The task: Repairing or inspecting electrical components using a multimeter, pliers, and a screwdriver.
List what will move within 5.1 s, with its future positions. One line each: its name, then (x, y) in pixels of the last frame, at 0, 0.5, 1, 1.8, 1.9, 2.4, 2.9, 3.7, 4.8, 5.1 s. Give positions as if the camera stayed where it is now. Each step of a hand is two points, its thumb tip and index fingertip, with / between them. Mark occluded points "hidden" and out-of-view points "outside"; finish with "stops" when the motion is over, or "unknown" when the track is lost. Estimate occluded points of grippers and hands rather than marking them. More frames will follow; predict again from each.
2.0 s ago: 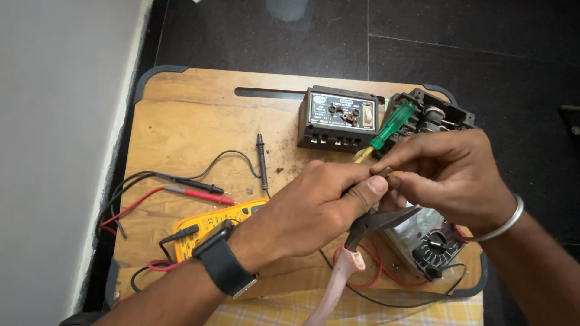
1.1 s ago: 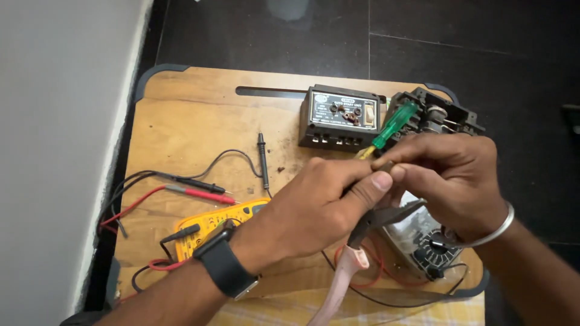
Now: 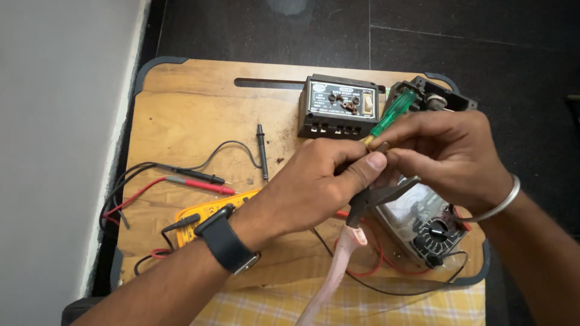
pink-handled pliers: (356, 213) (355, 216) (355, 214) (347, 225) (344, 228) (346, 229) (347, 230) (343, 227) (343, 219) (344, 221)
small copper contact piece: (386, 149) (384, 151) (384, 155) (383, 161) (384, 166) (382, 168) (380, 169) hidden (380, 156) (377, 157)
left hand: (381, 160)/(378, 181) (385, 163)/(378, 186) (380, 156)/(374, 184) (380, 167)/(368, 202) (381, 175)/(369, 206) (386, 182)/(368, 215) (387, 177)/(388, 197) (384, 178)/(366, 207) (378, 165)/(357, 198) (379, 164)/(374, 195)
right hand: (388, 154)/(378, 144) (388, 154)/(378, 147) (391, 156)/(376, 141) (387, 167)/(378, 163) (388, 177)/(377, 171) (379, 173)/(374, 175) (382, 179)/(373, 168) (390, 176)/(371, 162) (384, 162)/(368, 152) (378, 164)/(366, 154)

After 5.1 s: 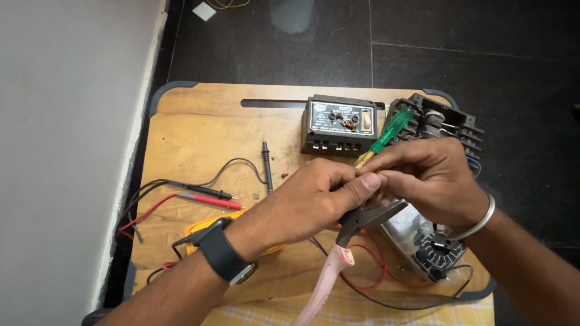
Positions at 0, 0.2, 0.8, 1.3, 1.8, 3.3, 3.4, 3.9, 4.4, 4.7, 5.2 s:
pink-handled pliers: (345, 234) (343, 231) (345, 224) (344, 221) (346, 223) (340, 221) (341, 222) (341, 224) stops
small copper contact piece: (377, 172) (377, 171) hidden hidden hidden (369, 159) (370, 159) (371, 162) (373, 164) (374, 165) (370, 162)
left hand: (376, 179)/(374, 209) (374, 178)/(360, 212) (370, 168)/(363, 206) (367, 166)/(361, 198) (369, 167)/(365, 201) (355, 158)/(350, 198) (356, 158)/(351, 198) (357, 160)/(351, 201) (358, 161)/(352, 205) (359, 161)/(349, 206) (366, 173)/(357, 202)
right hand: (378, 179)/(367, 170) (381, 177)/(366, 172) (380, 160)/(361, 166) (370, 168)/(357, 161) (388, 153)/(365, 159) (372, 166)/(400, 144) (373, 166)/(399, 143) (373, 171)/(401, 144) (376, 172)/(404, 146) (378, 168)/(400, 147) (374, 171)/(374, 151)

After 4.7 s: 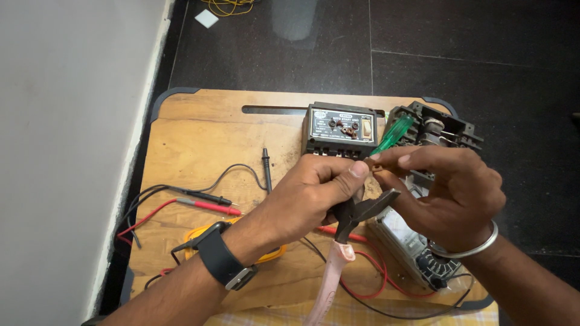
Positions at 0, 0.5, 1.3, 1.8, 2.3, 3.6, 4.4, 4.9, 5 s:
pink-handled pliers: (344, 229) (346, 231) (344, 243) (341, 225) (350, 236) (359, 237) (350, 237) (348, 257) (349, 256)
small copper contact piece: (377, 168) (372, 166) (377, 181) (378, 169) (371, 170) (375, 168) (370, 172) (380, 188) (380, 188)
left hand: (362, 165)/(352, 209) (369, 177)/(360, 206) (372, 190)/(366, 219) (358, 162)/(349, 203) (372, 177)/(371, 210) (375, 179)/(377, 201) (368, 178)/(367, 211) (378, 197)/(361, 233) (376, 195)/(361, 232)
right hand: (381, 172)/(403, 152) (377, 175)/(377, 155) (387, 177)/(371, 186) (389, 171)/(383, 166) (381, 176)/(369, 159) (383, 159)/(369, 166) (372, 182)/(364, 166) (391, 186)/(372, 194) (392, 181)/(374, 193)

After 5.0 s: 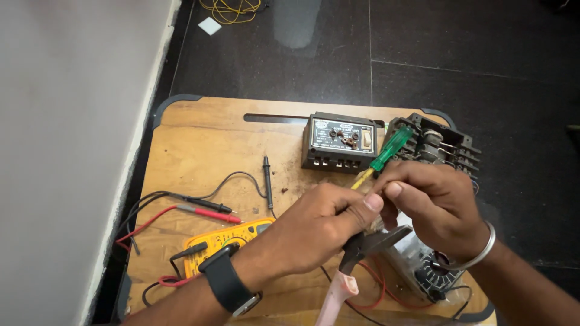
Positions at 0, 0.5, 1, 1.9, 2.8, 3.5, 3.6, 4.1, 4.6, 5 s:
pink-handled pliers: (350, 260) (347, 258) (351, 260) (354, 257) (340, 250) (335, 240) (334, 239) (336, 237) (337, 248) (331, 247)
small copper contact piece: (381, 193) (379, 194) (384, 199) (381, 194) (368, 187) (370, 184) (370, 183) (371, 181) (372, 193) (381, 172)
left hand: (378, 200)/(362, 236) (375, 199)/(357, 239) (379, 201)/(377, 240) (381, 205)/(376, 231) (374, 197)/(366, 234) (369, 188)/(351, 228) (367, 183)/(351, 225) (364, 178)/(347, 219) (369, 197)/(364, 222) (367, 199)/(354, 227)
right hand: (394, 187)/(375, 198) (382, 202)/(374, 199) (387, 208)/(376, 203) (386, 200)/(370, 191) (375, 193)/(360, 188) (381, 179)/(365, 185) (382, 177)/(363, 184) (385, 184)/(376, 177) (370, 206)/(361, 199) (375, 198)/(364, 202)

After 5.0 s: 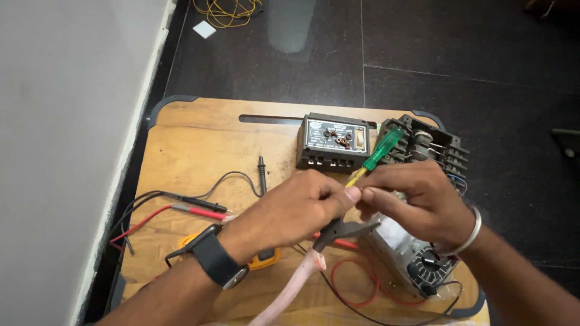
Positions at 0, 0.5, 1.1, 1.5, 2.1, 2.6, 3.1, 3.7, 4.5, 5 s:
pink-handled pliers: (324, 241) (327, 232) (321, 234) (312, 240) (306, 252) (310, 249) (338, 255) (338, 266) (340, 268) (351, 268)
small copper contact piece: (372, 168) (382, 143) (377, 192) (364, 202) (362, 225) (361, 227) (376, 201) (375, 206) (376, 210) (371, 196)
left hand: (358, 193)/(346, 221) (352, 177)/(327, 214) (347, 170)/(330, 214) (348, 173)/(332, 223) (350, 185)/(343, 233) (345, 177)/(342, 228) (361, 192)/(357, 226) (371, 208)/(372, 229) (373, 211)/(368, 236) (366, 199)/(387, 230)
right hand: (366, 193)/(355, 197) (393, 143)/(385, 143) (377, 207)/(387, 201) (379, 221)/(374, 212) (364, 251)/(364, 240) (366, 248)/(362, 239) (391, 206)/(386, 197) (379, 212)/(369, 199) (381, 222)/(373, 209) (367, 207)/(374, 185)

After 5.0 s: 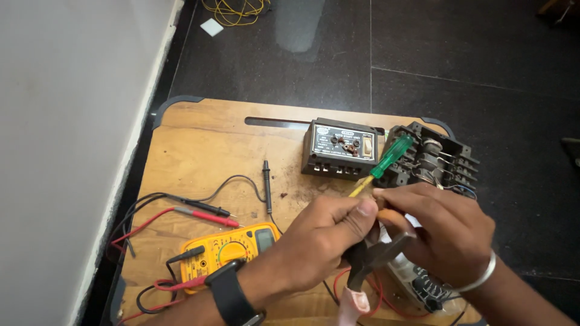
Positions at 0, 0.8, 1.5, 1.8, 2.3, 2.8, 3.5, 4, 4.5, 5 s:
pink-handled pliers: (357, 275) (359, 271) (347, 253) (335, 243) (337, 243) (337, 240) (335, 249) (335, 251) (333, 253) (338, 251)
small copper contact piece: (379, 201) (376, 196) (374, 193) (363, 187) (364, 188) (368, 183) (380, 194) (378, 197) stops
left hand: (375, 204)/(394, 237) (370, 199)/(371, 242) (366, 185)/(371, 229) (362, 179)/(363, 226) (362, 180)/(354, 222) (361, 178)/(347, 219) (361, 184)/(351, 226) (365, 187)/(350, 229) (362, 191)/(354, 230) (364, 186)/(350, 226)
right hand: (375, 212)/(381, 190) (389, 200)/(374, 208) (385, 192)/(368, 196) (370, 190)/(360, 190) (372, 186)/(362, 188) (381, 181)/(361, 186) (376, 211)/(387, 197) (376, 205)/(395, 191) (369, 203)/(386, 190) (372, 203)/(384, 192)

